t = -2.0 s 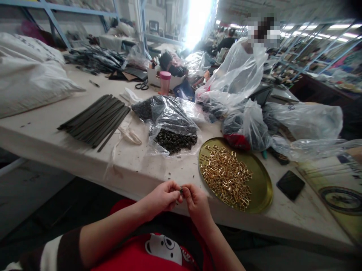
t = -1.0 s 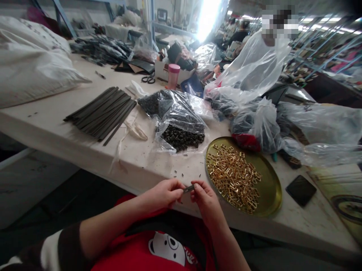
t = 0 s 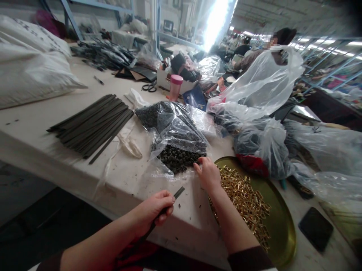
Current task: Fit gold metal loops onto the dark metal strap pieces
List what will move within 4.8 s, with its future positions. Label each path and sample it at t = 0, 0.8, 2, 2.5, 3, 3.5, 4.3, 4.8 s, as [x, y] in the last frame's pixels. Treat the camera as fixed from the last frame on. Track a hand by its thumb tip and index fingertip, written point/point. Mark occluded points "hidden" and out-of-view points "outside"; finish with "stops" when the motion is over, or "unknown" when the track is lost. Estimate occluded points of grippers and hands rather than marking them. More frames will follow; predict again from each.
dark slotted strap: [158, 218] [148, 256] [187, 256] [186, 237] [185, 218] [179, 216] [172, 232] [176, 232]
small dark keeper loop: [197, 163] [201, 195] [200, 245] [183, 240] [182, 220] [177, 219] [169, 236] [173, 236]
gold metal buckle loop: hidden hidden hidden hidden [217, 194] [190, 224] [182, 239] [185, 232]
left hand: [178, 199]/[172, 203] [173, 235]/[175, 228] [185, 263]/outside [186, 251]/[186, 251] [185, 226]/[181, 236] [186, 226]/[184, 226] [182, 246]/[179, 248] [183, 242]/[178, 245]
right hand: [196, 164]/[197, 163] [202, 197]/[203, 189] [203, 247]/[201, 238] [206, 230]/[203, 218] [217, 197]/[215, 198] [194, 229]/[188, 228] [184, 250]/[184, 233] [187, 243]/[189, 225]

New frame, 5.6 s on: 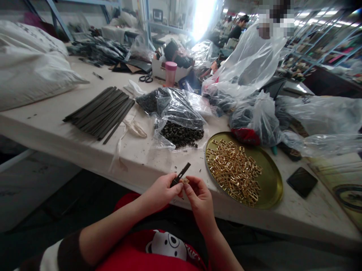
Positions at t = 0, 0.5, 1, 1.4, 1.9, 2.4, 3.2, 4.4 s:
dark slotted strap: [177, 178] [176, 178] [175, 178] [175, 179] [176, 178] [176, 179] [179, 189] [174, 191]
gold metal buckle loop: [184, 181] [184, 180] [183, 189] [182, 184] [183, 181] [183, 181] [182, 188] [179, 193]
left hand: [183, 185]/[183, 189] [183, 183]/[181, 183] [185, 185]/[185, 185] [181, 184]/[182, 184] [184, 182]/[182, 183] [184, 185]/[180, 187] [178, 192]/[179, 193] [181, 195]/[178, 194]
right hand: [185, 185]/[186, 180] [185, 186]/[182, 188] [188, 190]/[184, 188] [184, 186]/[183, 184] [186, 181]/[186, 177] [186, 185]/[186, 180] [185, 187]/[185, 184] [181, 191]/[183, 189]

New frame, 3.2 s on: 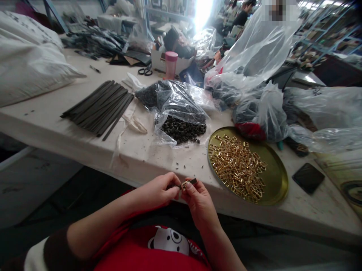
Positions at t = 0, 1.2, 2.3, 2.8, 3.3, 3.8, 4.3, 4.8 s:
dark slotted strap: [180, 187] [176, 189] [175, 186] [176, 183] [175, 185] [173, 186] [173, 188] [172, 192]
gold metal buckle loop: [184, 185] [181, 190] [180, 186] [180, 183] [179, 187] [179, 185] [181, 190] [182, 194]
left hand: [180, 190]/[181, 190] [183, 192]/[180, 192] [182, 188]/[179, 188] [179, 182]/[177, 185] [181, 187]/[180, 190] [178, 187]/[178, 190] [180, 191]/[179, 195] [179, 193]/[177, 199]
right hand: [187, 184]/[187, 181] [183, 189]/[185, 186] [182, 185]/[183, 182] [181, 184]/[183, 181] [183, 185]/[182, 184] [181, 187]/[183, 187] [184, 187]/[185, 186] [189, 195]/[185, 194]

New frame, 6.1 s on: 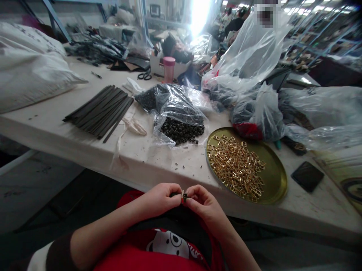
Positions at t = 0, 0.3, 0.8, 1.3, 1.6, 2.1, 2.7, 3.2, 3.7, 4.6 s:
dark slotted strap: [176, 195] [177, 194] [176, 191] [181, 190] [179, 193] [179, 192] [174, 164] [172, 165] [176, 179] [176, 178]
gold metal buckle loop: [183, 196] [184, 193] [181, 189] [185, 190] [183, 196] [184, 194] [180, 163] [180, 164] [184, 178] hidden
small dark keeper loop: hidden hidden hidden hidden hidden hidden [195, 139] [188, 158] [186, 176] [183, 175]
left hand: [183, 198]/[182, 204] [181, 197]/[180, 204] [181, 192]/[179, 197] [182, 190]/[180, 203] [180, 193]/[184, 180] [184, 197]/[187, 198] [179, 164]/[177, 169] [177, 166]/[177, 171] [182, 180]/[183, 185] [180, 178]/[180, 185]
right hand: [186, 200]/[190, 198] [185, 199]/[189, 194] [186, 194]/[182, 191] [189, 192]/[185, 189] [187, 194]/[187, 193] [185, 187]/[187, 183] [195, 139]/[196, 141] [189, 156]/[186, 158] [188, 176]/[186, 175] [185, 174]/[185, 175]

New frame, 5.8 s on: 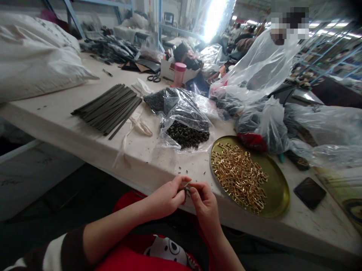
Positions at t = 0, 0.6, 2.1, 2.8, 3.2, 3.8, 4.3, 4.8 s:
dark slotted strap: [181, 190] [181, 192] [182, 200] [180, 207] [183, 216] [190, 197] [171, 165] [170, 165]
gold metal buckle loop: [188, 188] [192, 185] [198, 200] [197, 211] [201, 222] hidden hidden hidden
small dark keeper loop: [187, 189] [188, 187] [186, 200] [186, 208] [188, 218] [192, 184] [194, 168] [196, 167]
left hand: [186, 193]/[191, 182] [187, 193]/[185, 194] [184, 200]/[182, 199] [184, 210]/[185, 211] [185, 221]/[185, 220] [194, 199]/[187, 205] [148, 135]/[147, 138] [129, 123]/[128, 125]
right hand: [193, 190]/[190, 186] [192, 187]/[191, 181] [189, 199]/[191, 200] [189, 208]/[186, 202] [192, 220]/[186, 206] [197, 192]/[189, 186] [191, 171]/[194, 161] [194, 168]/[196, 159]

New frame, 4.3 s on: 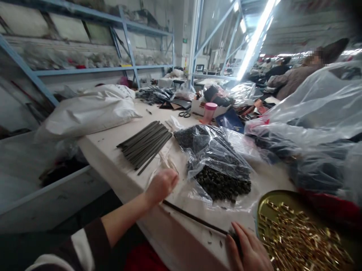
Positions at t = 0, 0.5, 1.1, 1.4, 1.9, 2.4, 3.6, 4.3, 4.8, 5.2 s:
dark slotted strap: [156, 154] [159, 159] outside outside outside outside outside [201, 260] [193, 250] outside
small dark keeper loop: hidden hidden hidden hidden hidden hidden hidden hidden [232, 192] [242, 223]
left hand: [175, 178]/[174, 181] [159, 163]/[158, 164] outside outside outside outside outside [219, 251]/[217, 248] [212, 236]/[211, 234] [219, 258]/[217, 256]
right hand: [228, 241]/[232, 224] [234, 243]/[237, 226] outside outside outside outside outside [251, 210]/[246, 205] [236, 194]/[232, 191] [243, 227]/[246, 226]

